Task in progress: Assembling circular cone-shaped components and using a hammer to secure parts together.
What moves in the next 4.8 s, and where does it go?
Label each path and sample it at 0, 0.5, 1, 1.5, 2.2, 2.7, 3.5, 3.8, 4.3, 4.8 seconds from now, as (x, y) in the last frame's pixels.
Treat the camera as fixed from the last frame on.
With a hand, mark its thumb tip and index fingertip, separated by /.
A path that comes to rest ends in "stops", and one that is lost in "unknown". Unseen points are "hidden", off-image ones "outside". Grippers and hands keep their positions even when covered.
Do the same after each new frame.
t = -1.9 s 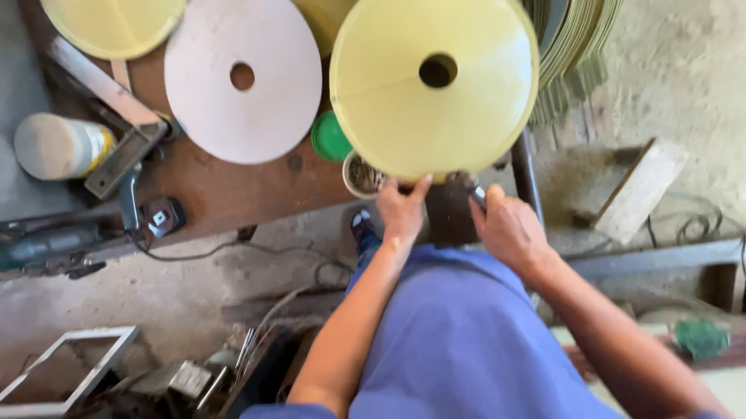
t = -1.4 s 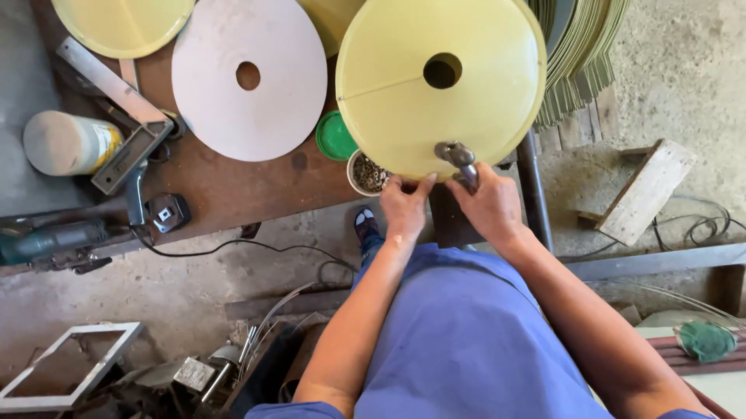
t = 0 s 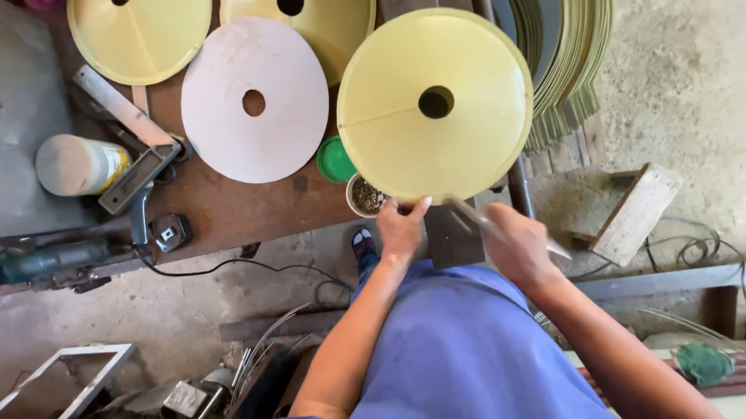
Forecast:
yellow metal cone with riveted base: (435, 105) (439, 114) (433, 102) (434, 104) (432, 101) (438, 108) (417, 98) (428, 95) (423, 95) (430, 94)
ball-peen hammer: (495, 230) (506, 225) (483, 233) (531, 171) (543, 168) (533, 174) (533, 130) (525, 156) (524, 150) (539, 175)
left hand: (427, 199)/(415, 202) (430, 203)/(415, 204) (425, 195)/(416, 196) (400, 190)/(405, 192) (355, 157)/(359, 157) (361, 145)/(357, 150) (383, 176)/(384, 177) (385, 177)/(384, 182) (391, 181)/(390, 184) (346, 194)/(341, 194)
right hand: (498, 228)/(501, 219) (498, 225)/(506, 222) (463, 234)/(473, 223) (506, 164)/(510, 177) (520, 150)/(518, 167) (506, 162)/(514, 175) (506, 123)/(512, 138) (496, 150)/(502, 159) (500, 142)/(508, 156) (529, 175)/(535, 188)

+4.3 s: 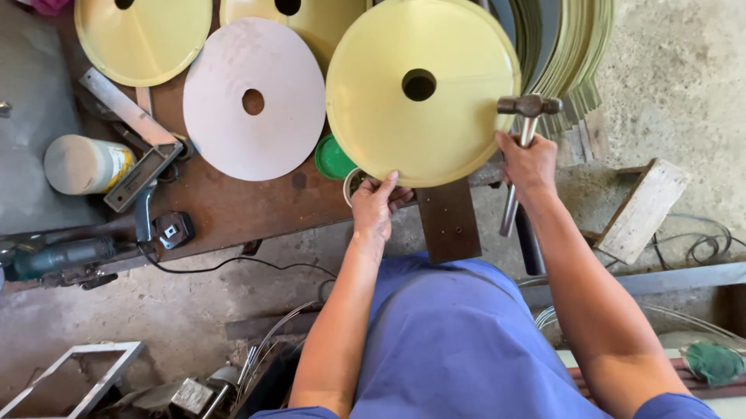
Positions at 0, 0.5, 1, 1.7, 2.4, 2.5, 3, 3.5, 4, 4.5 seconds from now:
ball-peen hammer: (525, 142) (541, 168) (510, 180) (506, 179) (503, 183) (502, 183) (500, 186) (499, 184) (496, 179) (493, 186)
left hand: (392, 175)/(391, 179) (347, 189)/(343, 189) (348, 185)/(348, 179) (360, 196)/(355, 184) (356, 185)/(358, 187) (356, 185)/(357, 186) (363, 189)/(355, 186) (415, 193)/(410, 193) (443, 199)/(440, 193) (399, 180)/(400, 184)
right hand: (500, 135)/(508, 148) (531, 168)/(537, 181) (497, 177)/(500, 165) (493, 183)/(500, 167) (491, 187)/(499, 175) (491, 188)/(498, 176) (492, 189)/(500, 180) (494, 187)/(506, 174) (499, 178)/(504, 168) (479, 168)/(474, 164)

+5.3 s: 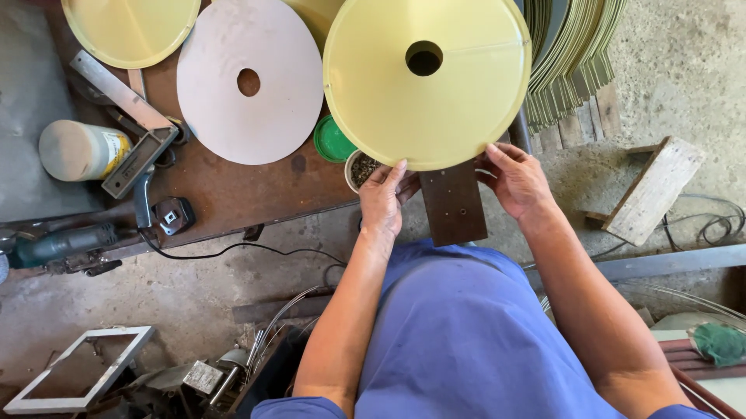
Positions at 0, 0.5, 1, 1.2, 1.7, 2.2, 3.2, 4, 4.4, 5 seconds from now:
ball-peen hammer: hidden hidden hidden hidden hidden hidden (502, 160) (470, 183) (471, 180) (480, 185)
left hand: (401, 164)/(404, 162) (404, 166)/(403, 166) (403, 165)/(402, 164) (403, 165)/(403, 166) (404, 168)/(403, 167) (404, 167)/(404, 169) (422, 163)/(416, 163) stops
right hand: (493, 147)/(487, 145) (491, 151)/(486, 148) (488, 152)/(486, 149) (488, 152)/(486, 149) (489, 153)/(486, 150) (488, 152)/(487, 150) (495, 168)/(506, 157) (469, 197)/(481, 197) (464, 193)/(484, 201) (462, 205)/(477, 197)

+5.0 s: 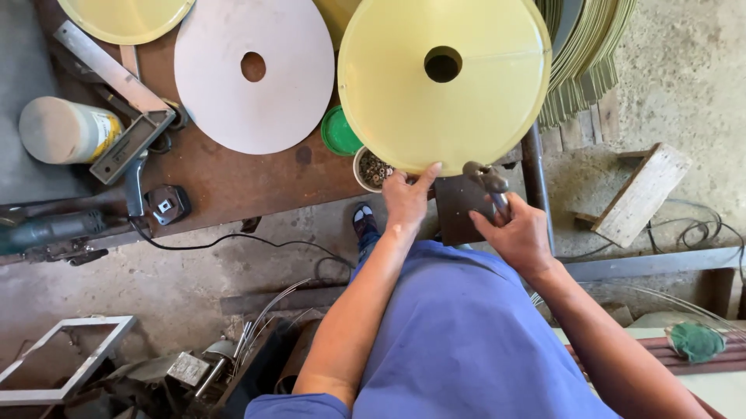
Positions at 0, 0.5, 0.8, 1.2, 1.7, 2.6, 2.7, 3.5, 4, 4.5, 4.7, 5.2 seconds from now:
ball-peen hammer: (495, 194) (485, 174) (469, 158) (465, 157) (542, 206) (478, 169) (466, 161) (502, 197) (490, 194) (518, 191) (513, 214) (547, 168)
right hand: (475, 213)/(491, 206) (471, 193)/(480, 188) (457, 178)/(465, 173) (455, 174)/(463, 168) (514, 206)/(526, 207) (459, 188)/(479, 191) (452, 180)/(469, 178) (507, 204)/(518, 205) (497, 207)/(509, 208) (516, 206)/(527, 202) (505, 205)/(512, 205) (529, 159)/(531, 166)

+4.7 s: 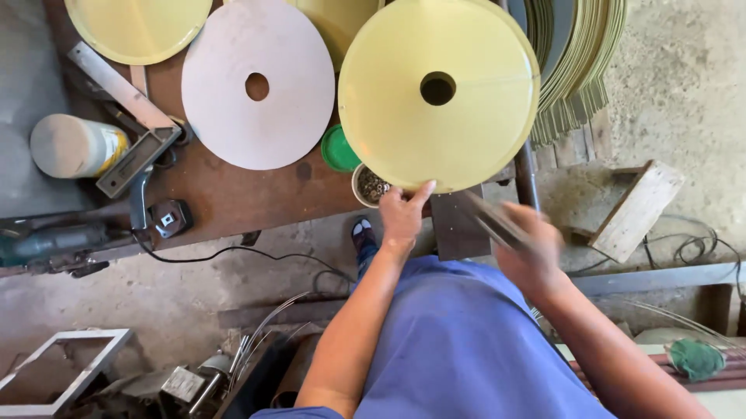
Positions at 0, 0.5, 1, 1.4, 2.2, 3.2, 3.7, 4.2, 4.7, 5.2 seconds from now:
yellow metal cone with riveted base: (438, 93) (432, 95) (444, 97) (433, 94) outside outside stops
ball-peen hammer: (501, 227) (540, 184) (528, 200) (476, 213) stops
flat white and yellow metal disc: (258, 86) (258, 86) (258, 86) (258, 86) (258, 86) (229, 104) (272, 69) (384, 64) (402, 134) (407, 138)
yellow metal cone with white underside: (331, 16) (331, 16) (331, 16) (331, 16) (331, 16) (331, 16) (331, 16) (322, 35) (313, 41) (328, 5)
left hand: (428, 185)/(418, 182) (425, 184)/(417, 184) (391, 178)/(396, 179) (372, 164)/(373, 153) (143, 75)/(145, 70) (251, 118)/(230, 106) (194, 139)/(178, 135) (312, 49)/(291, 16) (313, 40)/(298, 27) outside
right hand: (493, 217)/(499, 217) (514, 174)/(517, 181) (488, 153)/(494, 149) (513, 135)/(508, 145) (338, 79)/(351, 87) (288, 64)/(304, 72) (330, 27)/(338, 32) (418, 159)/(410, 141) (395, 241)/(390, 218) (409, 247)/(415, 229)

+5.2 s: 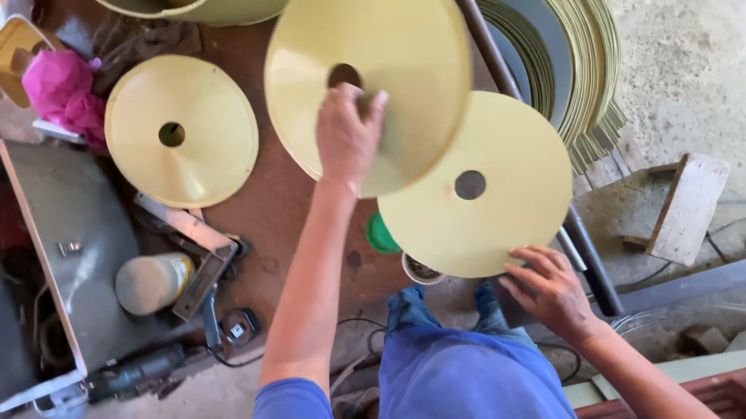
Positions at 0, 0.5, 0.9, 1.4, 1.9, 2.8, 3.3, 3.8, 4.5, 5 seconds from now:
flat white and yellow metal disc: (473, 185) hidden hidden hidden hidden hidden hidden hidden (717, 204) (717, 204)
yellow metal cone with white underside: (364, 84) (445, 162) (459, 171) (448, 162) (447, 168) (451, 145) (435, 120) (446, 119) (458, 94) (437, 163)
left hand: (383, 95)/(359, 97) (479, 187)/(458, 181) (403, 227)/(377, 222) (380, 220)/(384, 214) (384, 226)/(386, 220) (403, 223)/(385, 222) (398, 202)/(382, 205) (465, 142)/(449, 138) (489, 141)/(478, 152) (465, 210)/(478, 214)
right hand: (506, 286)/(508, 269) (573, 209)/(570, 205) (573, 184)/(560, 187) (549, 169)/(537, 169) (552, 142)/(538, 149) (540, 174)/(529, 174) (527, 137)/(520, 135) (532, 168)/(524, 169) (533, 167)/(519, 167) (530, 155)/(529, 145)

